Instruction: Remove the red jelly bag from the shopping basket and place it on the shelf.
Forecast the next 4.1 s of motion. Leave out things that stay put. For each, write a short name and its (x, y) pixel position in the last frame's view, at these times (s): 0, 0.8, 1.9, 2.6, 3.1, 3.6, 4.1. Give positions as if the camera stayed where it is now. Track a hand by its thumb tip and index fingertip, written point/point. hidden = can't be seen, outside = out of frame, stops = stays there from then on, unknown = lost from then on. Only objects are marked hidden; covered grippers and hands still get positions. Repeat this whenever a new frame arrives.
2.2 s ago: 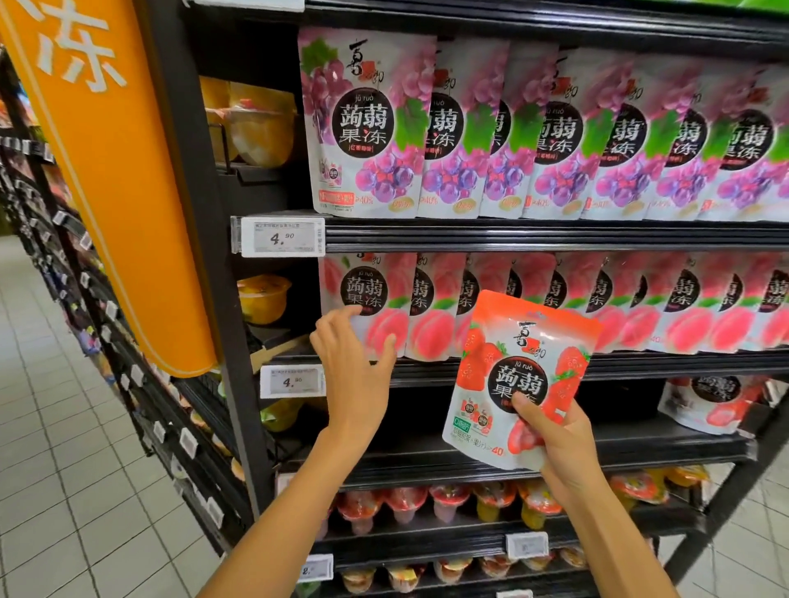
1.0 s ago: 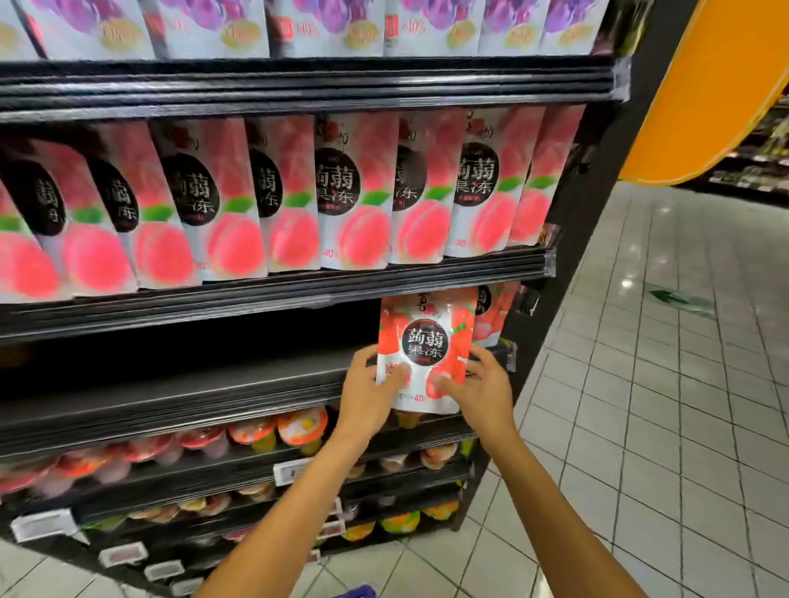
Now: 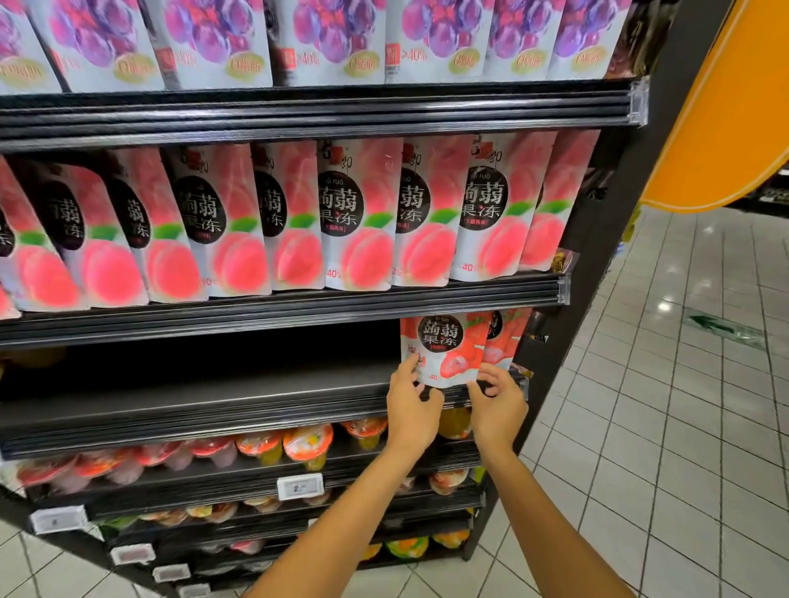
red strawberry jelly bag: (444, 344) (458, 335) stops
red strawberry jelly bag: hidden hidden outside outside outside (301, 534) (360, 491)
red strawberry jelly bag: hidden hidden outside outside outside (168, 529) (254, 482)
left hand: (436, 391)/(417, 355) (355, 505)/(359, 490) outside outside outside (128, 595)/(158, 538) (231, 514)/(232, 497)
right hand: (472, 380)/(477, 366) (427, 487)/(424, 478) outside outside outside (275, 590)/(305, 574) (350, 531)/(384, 500)

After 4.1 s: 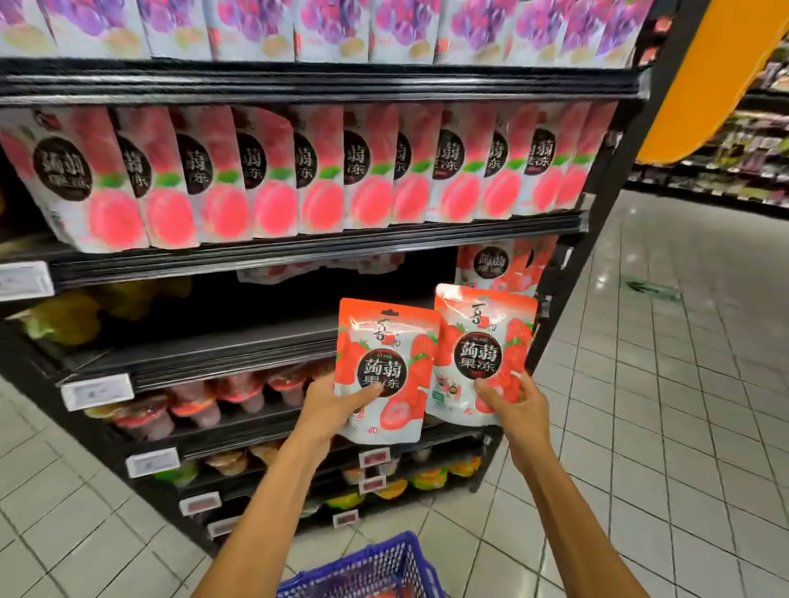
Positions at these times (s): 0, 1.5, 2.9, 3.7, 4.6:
red strawberry jelly bag: (480, 354) (465, 282) (463, 279) stops
red strawberry jelly bag: (383, 371) (417, 316) (426, 311) (438, 291) (425, 281)
left hand: (381, 387)/(372, 380) (420, 327)/(409, 324) (425, 324)/(414, 321) (410, 305)/(389, 298) (425, 324)/(404, 305)
right hand: (475, 382)/(489, 366) (457, 293)/(470, 281) (481, 294)/(482, 294) (441, 306)/(443, 295) (445, 307)/(445, 303)

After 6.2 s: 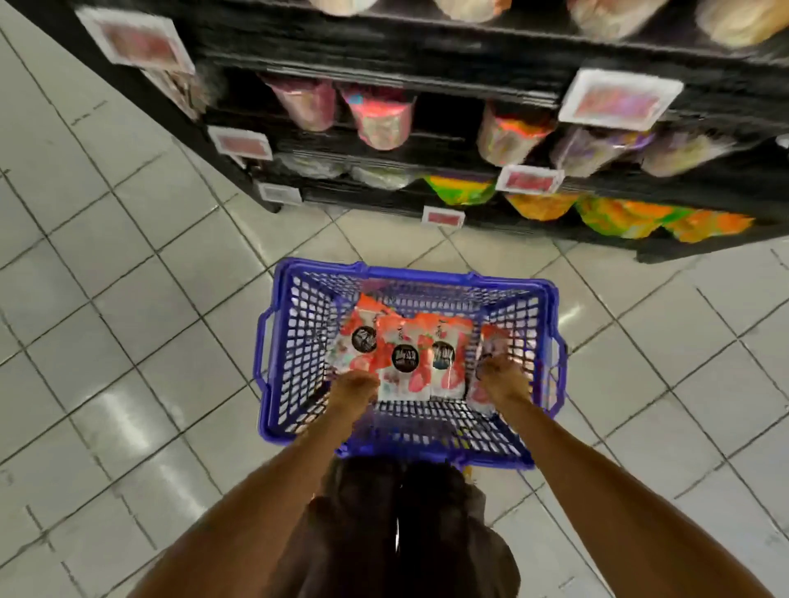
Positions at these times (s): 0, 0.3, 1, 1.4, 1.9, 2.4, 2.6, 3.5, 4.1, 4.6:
red strawberry jelly bag: (446, 356) (444, 353) (497, 346) hidden hidden hidden hidden hidden hidden hidden
left hand: (375, 384)/(380, 381) (394, 377)/(385, 367) (373, 368)/(376, 374) unknown
right hand: (483, 369)/(479, 381) (448, 366)/(461, 365) (486, 366)/(490, 354) unknown

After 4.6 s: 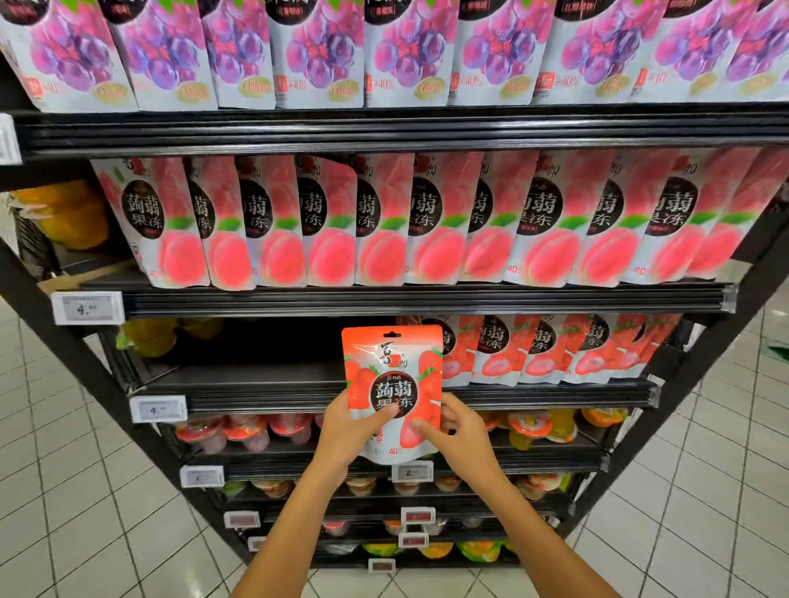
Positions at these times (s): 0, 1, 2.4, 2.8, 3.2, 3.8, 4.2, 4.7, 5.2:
red strawberry jelly bag: (393, 393) (384, 349) (376, 349) stops
red strawberry jelly bag: outside outside outside outside outside outside outside (409, 554) (360, 449)
red strawberry jelly bag: outside outside outside outside outside outside outside (313, 554) (251, 451)
left hand: (396, 406)/(383, 386) (389, 390)/(367, 356) (356, 504)/(358, 482) outside outside outside outside (326, 597)/(314, 569) (248, 495)/(247, 454)
right hand: (412, 420)/(415, 400) (407, 374)/(408, 355) (422, 497)/(424, 491) outside outside outside outside (410, 584)/outside (342, 485)/(362, 494)

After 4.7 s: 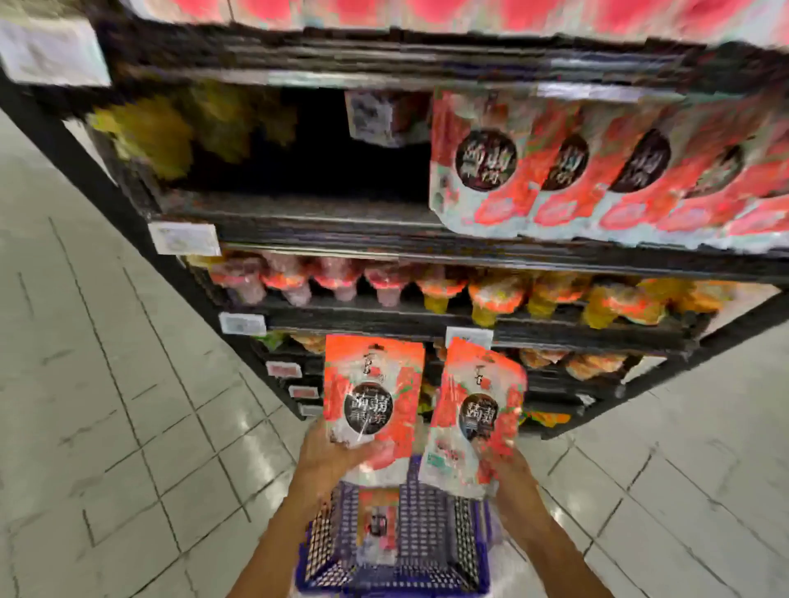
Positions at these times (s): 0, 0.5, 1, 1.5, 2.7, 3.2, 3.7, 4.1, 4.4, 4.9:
red strawberry jelly bag: (475, 418) (452, 299) (404, 241) (412, 196) (416, 182) (431, 180) (431, 180) (431, 180) (431, 180) (433, 187)
red strawberry jelly bag: (371, 408) (315, 290) (288, 247) (304, 224) (323, 230) (337, 229) (340, 199) (341, 177) stops
left hand: (386, 448)/(369, 421) (314, 338)/(302, 295) (283, 293)/(272, 263) (303, 262)/(289, 239) (325, 267)/(311, 246) (338, 266)/(323, 244) (324, 214)/(289, 199) (334, 219)/(310, 183) (332, 239)/(313, 189) (333, 241)/(312, 186)
right hand: (473, 444)/(484, 466) (430, 339)/(446, 353) (381, 280)/(396, 271) (393, 216)/(400, 224) (430, 219)/(437, 222) (447, 216)/(452, 218) (362, 214)/(363, 200) (371, 185)/(384, 172) (379, 223)/(377, 210) (383, 223)/(383, 224)

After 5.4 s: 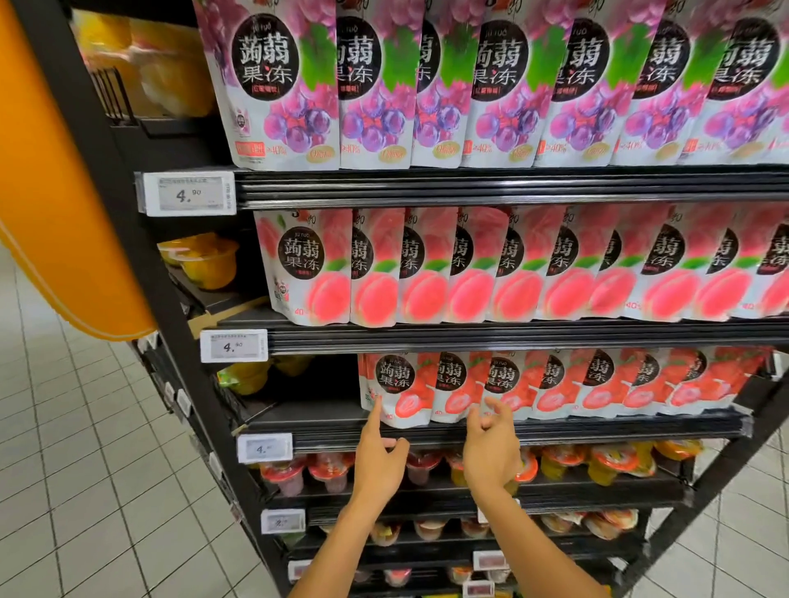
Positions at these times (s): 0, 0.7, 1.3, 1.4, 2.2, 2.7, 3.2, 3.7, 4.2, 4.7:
red strawberry jelly bag: (398, 383) (418, 383) stops
red strawberry jelly bag: hidden hidden hidden hidden outside outside outside outside (394, 462) (366, 409)
left hand: (404, 439)/(379, 393) (422, 436)/(396, 393) (415, 443)/(392, 405) (412, 454)/(399, 426) outside outside outside outside (361, 505)/(330, 471) (357, 449)/(340, 407)
right hand: (478, 405)/(486, 403) (516, 398)/(525, 399) (546, 399)/(551, 399) (549, 412)/(552, 414) outside outside outside outside (400, 487)/(416, 455) (376, 419)/(384, 397)

